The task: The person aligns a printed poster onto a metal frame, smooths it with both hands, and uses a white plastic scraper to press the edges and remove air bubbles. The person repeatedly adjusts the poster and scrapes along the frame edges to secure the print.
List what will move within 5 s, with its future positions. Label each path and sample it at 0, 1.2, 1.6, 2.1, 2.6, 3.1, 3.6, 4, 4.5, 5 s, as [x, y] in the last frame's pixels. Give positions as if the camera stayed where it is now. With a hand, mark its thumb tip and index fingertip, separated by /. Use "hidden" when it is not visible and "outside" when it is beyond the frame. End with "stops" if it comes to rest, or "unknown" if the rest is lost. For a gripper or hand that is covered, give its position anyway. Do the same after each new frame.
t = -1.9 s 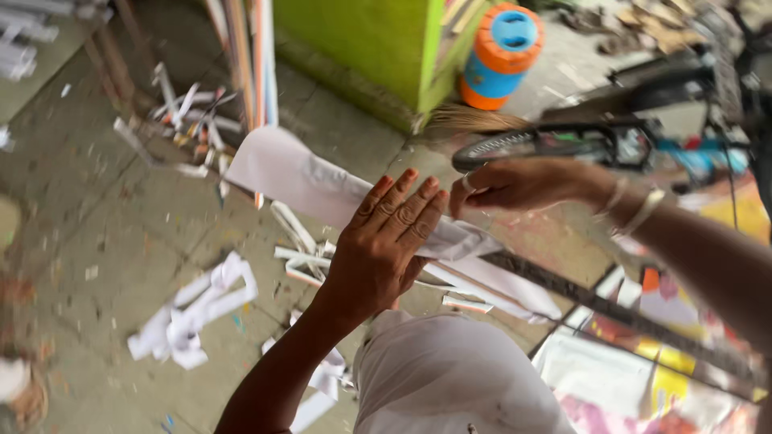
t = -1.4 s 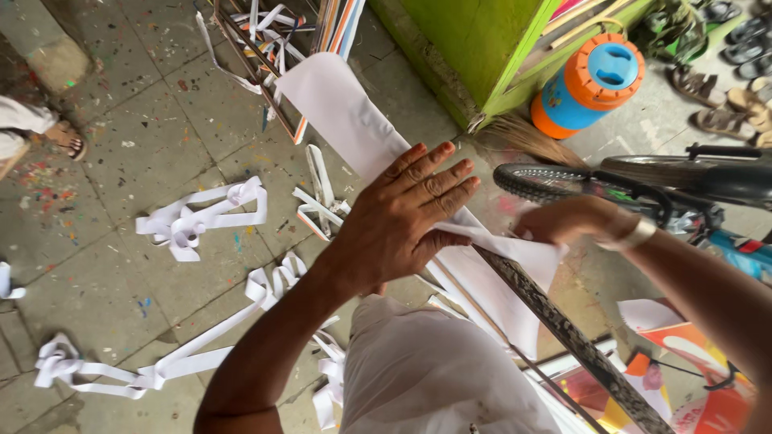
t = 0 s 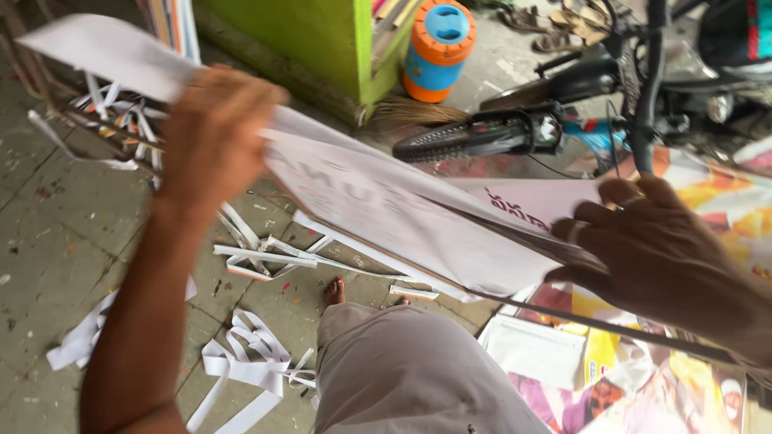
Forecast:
metal frame with white printed poster: [404, 217] [370, 160] [370, 198] [489, 244] [452, 217] [422, 205] [457, 202] [473, 200] [471, 205] [463, 204]
small white plastic glue bottle: hidden hidden hidden hidden hidden hidden hidden outside [633, 294] [624, 275]
left hand: [264, 131]/[272, 105] [215, 67]/[219, 26] [235, 121]/[235, 103] [500, 223]/[501, 217] [568, 238]/[572, 233] [548, 252]/[551, 239] [578, 256]/[577, 242] [596, 264]/[588, 229] [634, 254]/[570, 249] [634, 254]/[591, 247]
right hand: [549, 275]/[558, 239] [627, 233]/[611, 237] [581, 256]/[587, 261] [578, 283]/[608, 296] [603, 288]/[617, 280] [600, 294]/[625, 286] [628, 300]/[655, 300] outside/[597, 411] [614, 293]/[644, 284] [600, 264]/[628, 259]

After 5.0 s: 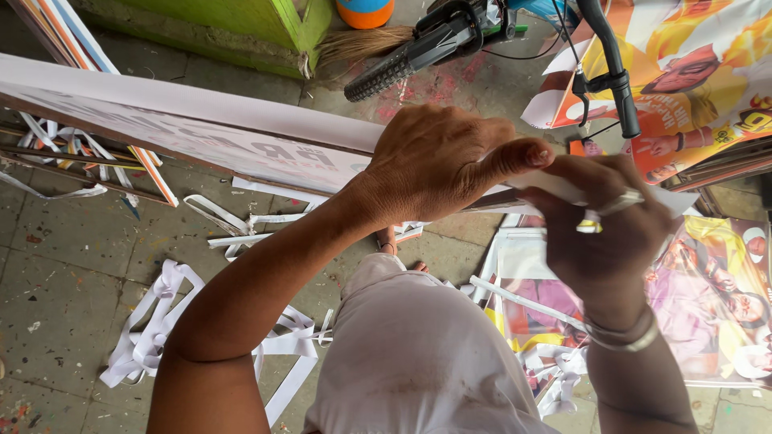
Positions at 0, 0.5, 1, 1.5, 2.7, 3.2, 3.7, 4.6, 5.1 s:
metal frame with white printed poster: [326, 154] [342, 152] [350, 137] [341, 129] [351, 135] [325, 149] [299, 145] [238, 155] [268, 146]
small white plastic glue bottle: [557, 187] [666, 234] hidden hidden hidden hidden hidden hidden hidden
left hand: [541, 163]/[520, 159] [537, 182]/[473, 173] [547, 182]/[487, 156] [498, 154]/[514, 100] [508, 137]/[488, 153] [526, 146]/[524, 130] [544, 137]/[547, 101] [472, 169]/[492, 118] [467, 126]/[486, 87]
right hand: [527, 180]/[556, 165] [677, 263]/[673, 249] [684, 245]/[665, 254] [555, 189]/[568, 134] [570, 160]/[563, 119] [568, 160]/[559, 140] [576, 205]/[564, 177] [563, 52]/[561, 95] [502, 41]/[511, 94]

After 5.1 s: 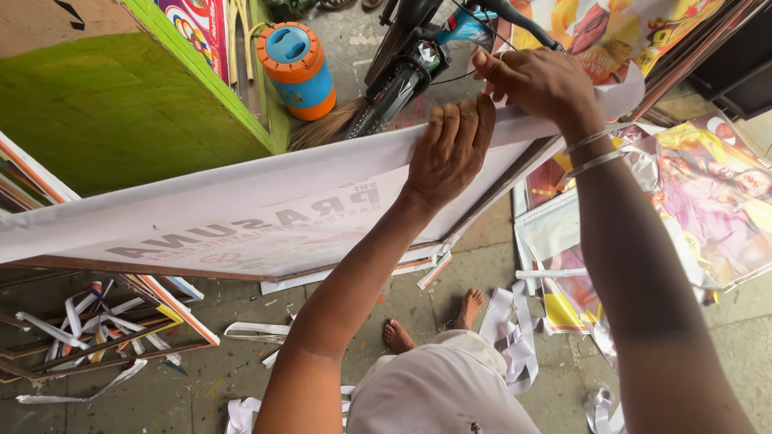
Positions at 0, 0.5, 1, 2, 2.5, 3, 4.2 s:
metal frame with white printed poster: [332, 211] [321, 205] [322, 206] [294, 203] [283, 221] [287, 215] [266, 236]
left hand: [477, 121]/[479, 88] [476, 104]/[479, 69] [466, 110]/[466, 77] [271, 182]/[250, 120] [237, 197]/[232, 149] [232, 195]/[228, 146] [202, 219]/[202, 194]

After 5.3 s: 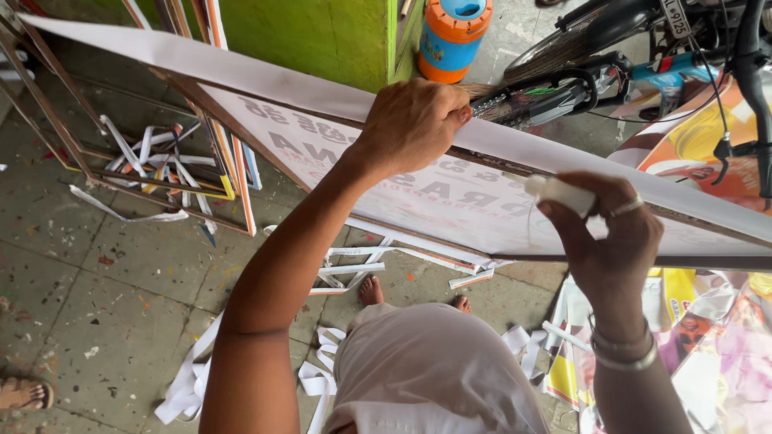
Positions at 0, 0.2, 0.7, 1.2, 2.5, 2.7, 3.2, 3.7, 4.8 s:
metal frame with white printed poster: [434, 193] [436, 195] [428, 184] [467, 184] [513, 188] [514, 188] [524, 193] [524, 193] [542, 193]
small white plastic glue bottle: [562, 194] [523, 166] [592, 177] [749, 228] [602, 93] [610, 94] [608, 95] [608, 98] [602, 89]
left hand: [469, 111]/[454, 125] [475, 112]/[456, 125] [481, 109]/[468, 119] [492, 113]/[457, 130] [512, 121]/[527, 96] [511, 123]/[526, 97] [507, 125]/[531, 99] [495, 132]/[530, 101] [531, 143]/[560, 103]
right hand: [542, 203]/[568, 180] [501, 175]/[527, 152] [567, 181]/[592, 161] [731, 223]/[763, 217] [583, 106]/[621, 80] [588, 103]/[625, 84] [592, 106]/[627, 82] [588, 107]/[621, 92] [592, 97]/[625, 72]

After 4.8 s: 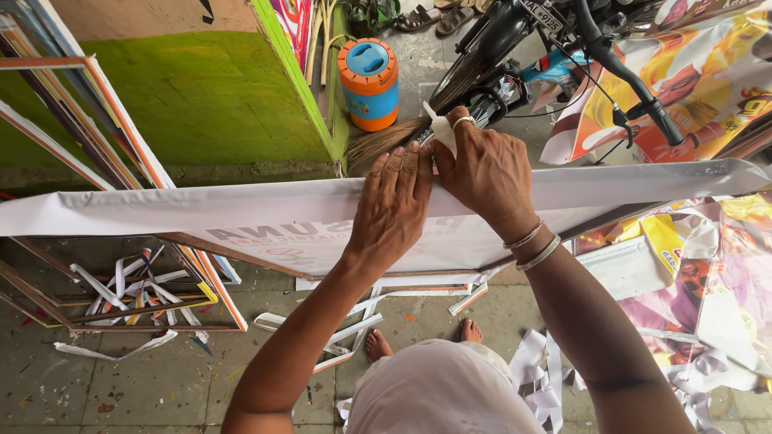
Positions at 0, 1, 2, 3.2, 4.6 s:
metal frame with white printed poster: [434, 229] [425, 235] [423, 236] [401, 234] [386, 232]
small white plastic glue bottle: [443, 133] [446, 129] [450, 131] [449, 134] [474, 120]
left hand: [413, 189]/[419, 152] [411, 182]/[421, 155] [412, 193]/[429, 150] [366, 187]/[376, 159] [462, 211]/[445, 160]
right hand: [437, 142]/[454, 115] [434, 139]/[456, 120] [441, 142]/[459, 122] [437, 143]/[457, 125] [464, 113]/[469, 121]

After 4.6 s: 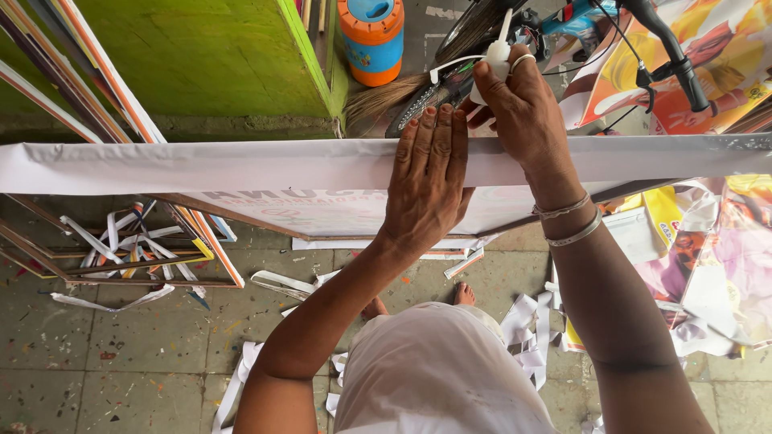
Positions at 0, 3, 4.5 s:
metal frame with white printed poster: [386, 195] [545, 223] [393, 221]
small white plastic glue bottle: [492, 70] hidden [418, 204]
left hand: [470, 176]/[456, 116] [508, 186]/[503, 165] [378, 169]/[369, 178]
right hand: [481, 60]/[485, 70] outside [390, 196]/[395, 179]

